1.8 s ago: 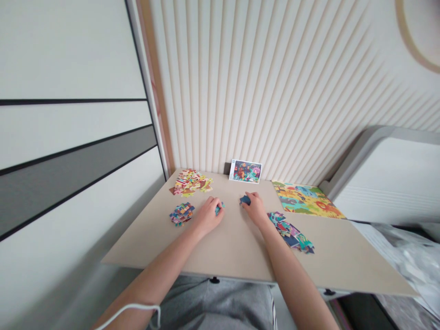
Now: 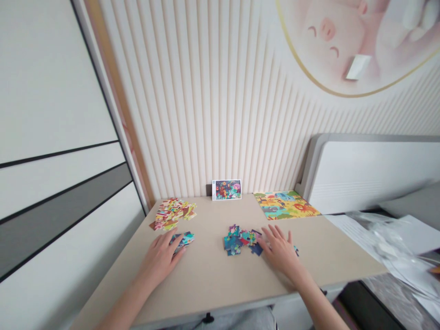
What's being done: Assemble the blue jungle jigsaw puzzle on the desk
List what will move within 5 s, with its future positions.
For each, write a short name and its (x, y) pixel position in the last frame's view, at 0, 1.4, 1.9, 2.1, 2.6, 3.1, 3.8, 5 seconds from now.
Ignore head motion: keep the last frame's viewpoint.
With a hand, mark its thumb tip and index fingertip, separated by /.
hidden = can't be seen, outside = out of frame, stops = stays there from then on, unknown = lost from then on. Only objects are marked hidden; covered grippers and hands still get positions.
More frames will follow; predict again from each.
pile of blue puzzle pieces: (253, 241) (231, 231) stops
left hand: (182, 247)/(184, 236) (224, 242)/(228, 223) unknown
right hand: (261, 241)/(261, 231) (240, 228)/(233, 221) unknown

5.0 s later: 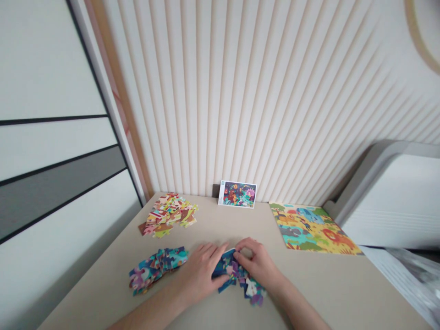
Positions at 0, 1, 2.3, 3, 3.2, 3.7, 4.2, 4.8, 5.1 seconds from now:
left hand: (227, 276)/(231, 246) (219, 255)/(226, 238) (212, 237)/(212, 226) (221, 260)/(228, 253) (228, 278)/(239, 258) (228, 283)/(239, 263) (228, 283)/(230, 273) (227, 277)/(236, 255) (227, 281)/(234, 263)
right hand: (236, 251)/(236, 252) (248, 241)/(246, 244) (245, 254)/(250, 257) (252, 266)/(247, 259) (251, 262)/(249, 265) (266, 272)/(263, 258) (268, 277)/(261, 258) (259, 257)/(255, 249) (262, 243)/(258, 240)

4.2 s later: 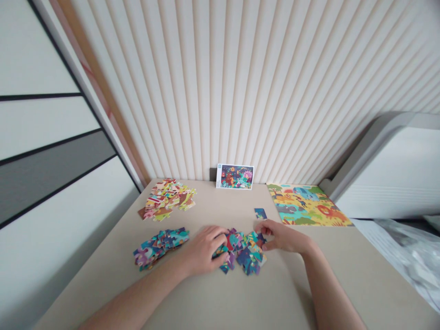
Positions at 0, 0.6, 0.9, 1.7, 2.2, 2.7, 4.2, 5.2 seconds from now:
pile of blue puzzle pieces: (239, 249) (238, 250) (236, 251) (233, 249) (230, 249) (231, 251) (234, 256) (235, 260)
left hand: (227, 256)/(229, 248) (226, 250)/(234, 232) (226, 254)/(233, 239) (222, 228)/(222, 226) (218, 221)/(218, 217) (213, 224)/(214, 212) (225, 250)/(227, 239) (222, 248)/(223, 242)
right hand: (264, 249)/(258, 234) (256, 233)/(252, 226) (258, 221)/(255, 218) (259, 231)/(255, 234) (245, 235)/(241, 229) (246, 245)/(244, 237) (250, 235)/(251, 237) (249, 231)/(249, 229)

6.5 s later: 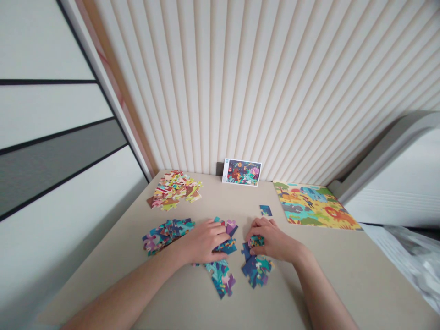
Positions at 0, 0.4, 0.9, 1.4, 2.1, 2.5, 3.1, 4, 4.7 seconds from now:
left hand: (228, 258)/(230, 241) (227, 259)/(232, 240) (222, 243)/(222, 240) (208, 209)/(208, 213) (214, 247)/(215, 226) (215, 256)/(210, 237) (215, 274)/(214, 248) (217, 270)/(216, 246) (227, 282)/(225, 271)
right hand: (252, 254)/(247, 244) (251, 254)/(247, 250) (250, 256)/(245, 248) (236, 256)/(228, 248) (248, 227)/(247, 230) (248, 227)/(247, 230) (247, 239)/(246, 235) (250, 248)/(249, 246) (245, 255)/(244, 238)

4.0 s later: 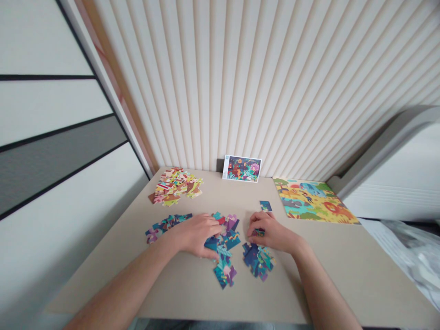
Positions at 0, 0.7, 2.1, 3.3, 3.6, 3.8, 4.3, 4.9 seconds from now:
pile of blue puzzle pieces: (237, 246) (236, 244) (226, 248) (230, 245) (230, 242) stops
navy purple corner puzzle piece: hidden (246, 238) (222, 198) stops
teal leaf-patterned puzzle piece: hidden hidden hidden (221, 257) (229, 252) (229, 251) (216, 280) (208, 289)
left hand: (218, 262)/(217, 240) (228, 273)/(227, 263) (196, 202)/(202, 200) (198, 263)/(205, 255) stops
right hand: (251, 241)/(249, 239) (245, 248)/(244, 231) (226, 198)/(227, 194) (227, 273)/(222, 266) (238, 261)/(231, 250) (232, 262)/(229, 246) (228, 293)/(208, 294) (248, 293)/(234, 279)

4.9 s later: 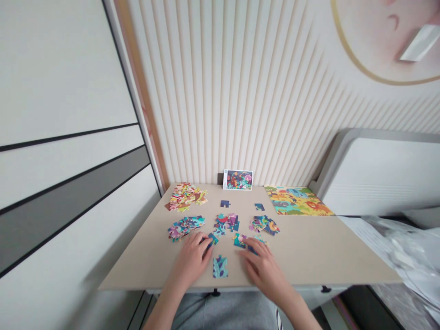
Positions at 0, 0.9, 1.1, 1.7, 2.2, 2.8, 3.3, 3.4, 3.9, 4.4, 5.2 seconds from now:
left hand: (210, 247)/(215, 242) (215, 258)/(217, 261) (217, 264)/(220, 268) (216, 262)/(221, 259) (209, 247)/(213, 238) stops
right hand: (249, 262)/(238, 254) (257, 238)/(250, 232) (274, 233)/(271, 225) (279, 231)/(279, 227) (259, 230)/(258, 224) (272, 227)/(271, 220) (261, 235)/(256, 227) (261, 235)/(256, 224) (263, 232)/(257, 225) (265, 232)/(259, 221) (286, 259)/(286, 253)

